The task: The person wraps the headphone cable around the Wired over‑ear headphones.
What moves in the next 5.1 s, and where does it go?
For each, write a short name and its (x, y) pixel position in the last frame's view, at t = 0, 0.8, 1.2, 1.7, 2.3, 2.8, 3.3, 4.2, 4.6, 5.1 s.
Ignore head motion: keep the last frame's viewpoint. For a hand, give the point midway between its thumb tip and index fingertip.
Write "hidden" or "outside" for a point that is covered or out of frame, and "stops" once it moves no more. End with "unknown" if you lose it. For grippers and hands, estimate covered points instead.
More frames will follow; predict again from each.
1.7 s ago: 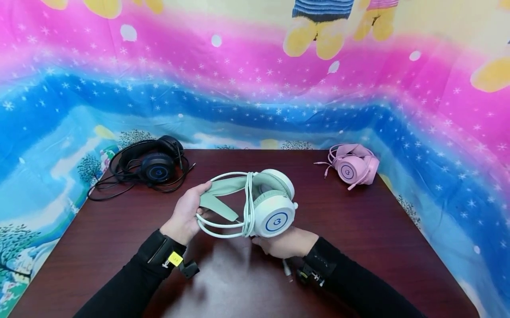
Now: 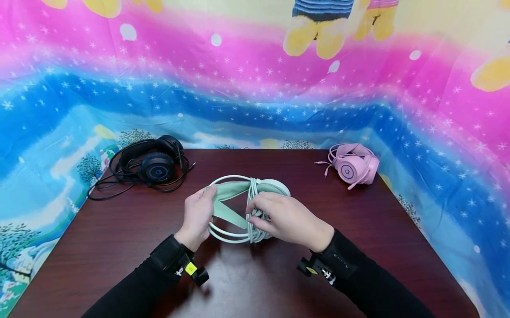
mint green wired headphones: (249, 208) (248, 212) (248, 211) (250, 207) (254, 209) (258, 207) (280, 178) (317, 163) stops
left hand: (217, 188) (218, 189) (218, 189) (222, 196) (222, 205) (223, 212) (223, 215) (215, 214) (173, 181) (145, 176)
right hand: (250, 219) (249, 234) (258, 231) (257, 221) (271, 208) (271, 218) (289, 184) (327, 168) (313, 184) (267, 208)

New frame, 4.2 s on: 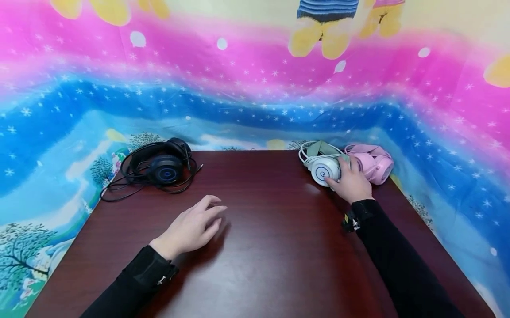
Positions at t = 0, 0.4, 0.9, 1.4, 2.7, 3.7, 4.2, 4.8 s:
black wired headphones: (157, 163) (157, 163) (158, 164) (166, 168) (246, 215) (243, 213) (239, 177) (250, 187)
left hand: (222, 215) (181, 182) (154, 178) (162, 188) (211, 202) (214, 185) (195, 171) (210, 174)
right hand: (334, 169) (320, 185) (274, 209) (284, 205) (300, 209) (300, 210) (278, 209) (257, 228)

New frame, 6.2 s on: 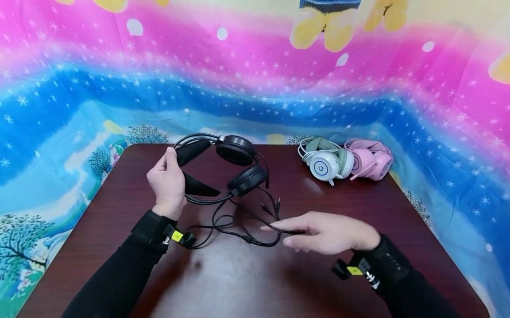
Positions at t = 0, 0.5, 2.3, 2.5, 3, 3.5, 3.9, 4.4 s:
black wired headphones: (222, 169) (233, 192) (248, 190) (248, 189) (248, 188) (243, 184) (234, 179) (238, 193)
left hand: (175, 159) (191, 172) (205, 173) (204, 172) (207, 168) (206, 164) (196, 161) (207, 164)
right hand: (275, 234) (285, 183) unknown

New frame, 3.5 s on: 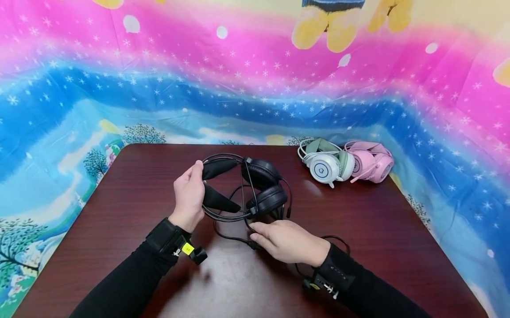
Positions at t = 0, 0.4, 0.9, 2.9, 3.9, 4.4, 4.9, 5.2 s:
black wired headphones: (243, 187) (234, 182) (238, 197) (249, 183) (231, 180) (224, 190) (243, 220) (249, 229)
left hand: (205, 166) (194, 164) (206, 166) (204, 168) (189, 155) (191, 158) (220, 180) (230, 187)
right hand: (250, 233) (269, 241) (286, 198) (251, 220) (255, 234) (283, 218) (271, 192) (268, 188)

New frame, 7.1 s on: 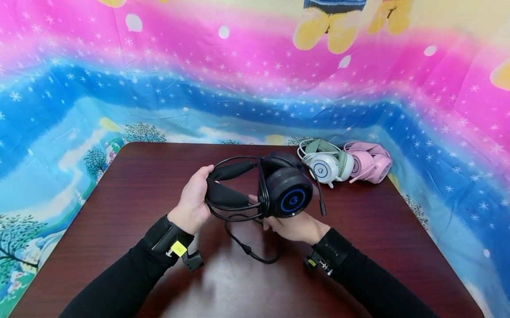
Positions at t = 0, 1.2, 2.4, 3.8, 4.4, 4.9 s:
black wired headphones: (260, 188) (236, 179) (244, 228) (255, 193) (246, 186) (239, 186)
left hand: (214, 169) (193, 164) (229, 180) (213, 167) (205, 165) (199, 166)
right hand: (258, 215) (263, 223) (280, 184) (260, 228) (245, 241) (259, 230)

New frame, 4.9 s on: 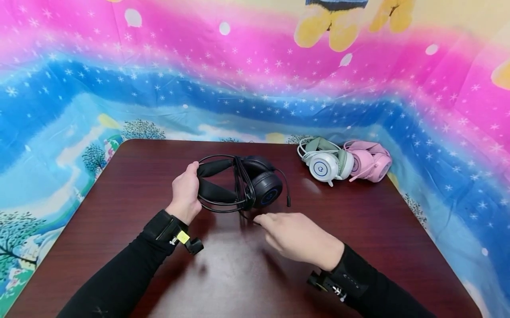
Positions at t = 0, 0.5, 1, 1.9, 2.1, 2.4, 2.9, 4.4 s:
black wired headphones: (239, 184) (243, 188) (248, 198) (252, 201) (252, 202) (252, 205) (257, 205) hidden
left hand: (199, 164) (207, 169) (215, 172) (227, 180) (227, 186) (222, 189) (221, 193) unknown
right hand: (259, 228) (259, 210) (250, 191) (266, 217) (266, 217) (263, 211) (275, 206) unknown

